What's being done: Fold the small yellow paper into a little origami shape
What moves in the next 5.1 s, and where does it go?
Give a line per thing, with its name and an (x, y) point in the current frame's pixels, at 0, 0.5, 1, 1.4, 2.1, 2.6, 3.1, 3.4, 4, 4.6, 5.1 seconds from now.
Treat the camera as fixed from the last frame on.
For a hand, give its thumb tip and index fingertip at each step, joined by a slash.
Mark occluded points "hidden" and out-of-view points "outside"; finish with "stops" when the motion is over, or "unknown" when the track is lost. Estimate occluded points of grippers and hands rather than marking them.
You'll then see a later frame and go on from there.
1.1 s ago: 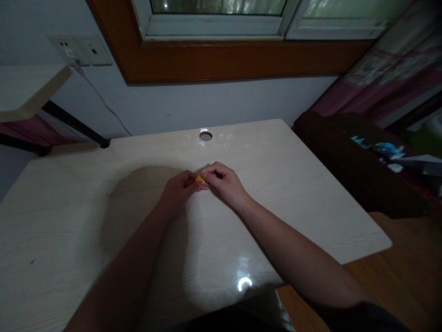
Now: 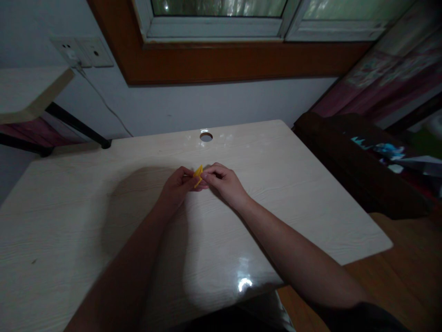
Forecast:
small folded yellow paper: (199, 174) (199, 176) (200, 176) (199, 174) (200, 189) (200, 182) stops
right hand: (203, 174)/(202, 177) (202, 175)/(203, 178) (201, 174)/(204, 179) (200, 176)/(201, 179) (201, 189)/(206, 190) (200, 182)/(202, 187) (201, 179)/(203, 184) (202, 178)/(204, 184) (199, 181)/(201, 183) stops

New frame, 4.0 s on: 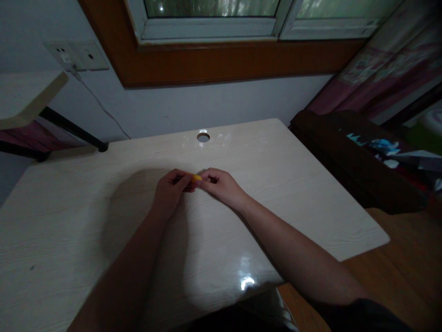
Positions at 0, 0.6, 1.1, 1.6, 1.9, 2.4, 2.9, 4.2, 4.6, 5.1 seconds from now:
small folded yellow paper: (196, 179) (197, 180) (196, 180) (196, 177) (197, 176) (197, 175) (199, 174) stops

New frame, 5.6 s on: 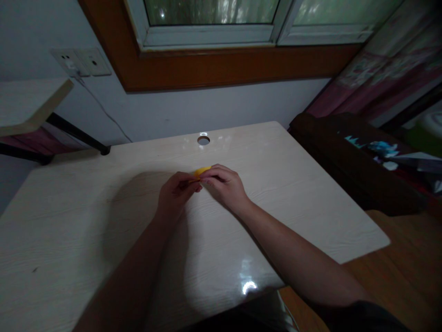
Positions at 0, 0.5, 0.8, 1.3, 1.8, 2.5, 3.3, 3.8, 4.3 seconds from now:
right hand: (203, 179)/(200, 179) (204, 177)/(201, 178) (203, 176)/(204, 175) (202, 175)/(203, 174) (201, 177)/(201, 174) (201, 178)/(201, 175) (202, 177)/(202, 174) (202, 178)/(202, 175) (202, 178)/(208, 167)

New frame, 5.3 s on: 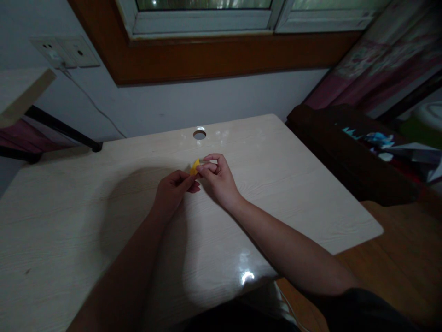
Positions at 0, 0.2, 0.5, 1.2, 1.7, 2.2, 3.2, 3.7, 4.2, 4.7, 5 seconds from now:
small folded yellow paper: (195, 168) (194, 167) (195, 167) (195, 167) (192, 165) (195, 166) (195, 167) (189, 183) (182, 177) (185, 172) (187, 172)
left hand: (196, 174)/(194, 181) (195, 174)/(192, 180) (195, 174)/(195, 180) (197, 176)/(193, 182) (195, 174)/(193, 180) (196, 176)/(192, 181) (195, 176)/(194, 183) (187, 174)/(184, 166) (178, 169)/(174, 166) (183, 173)/(184, 168) (188, 179)/(186, 169)
right hand: (199, 168)/(206, 160) (197, 170)/(203, 160) (197, 170)/(203, 161) (198, 169)/(205, 161) (199, 167)/(204, 159) (197, 170)/(203, 160) (200, 168)/(205, 160) (193, 185)/(193, 170) (189, 184)/(190, 180) (195, 176)/(195, 173) (196, 177)/(197, 172)

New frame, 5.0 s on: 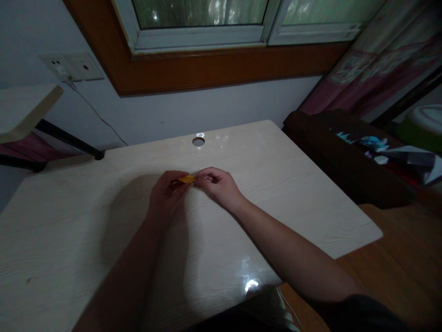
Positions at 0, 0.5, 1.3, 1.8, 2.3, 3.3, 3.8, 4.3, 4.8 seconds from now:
left hand: (188, 186)/(186, 176) (189, 185)/(188, 181) (185, 183)/(184, 179) (187, 184)/(184, 180) (190, 187)/(188, 184) (188, 183)/(185, 181) (191, 185)/(188, 182) (190, 184)/(185, 181) (193, 186)/(192, 184)

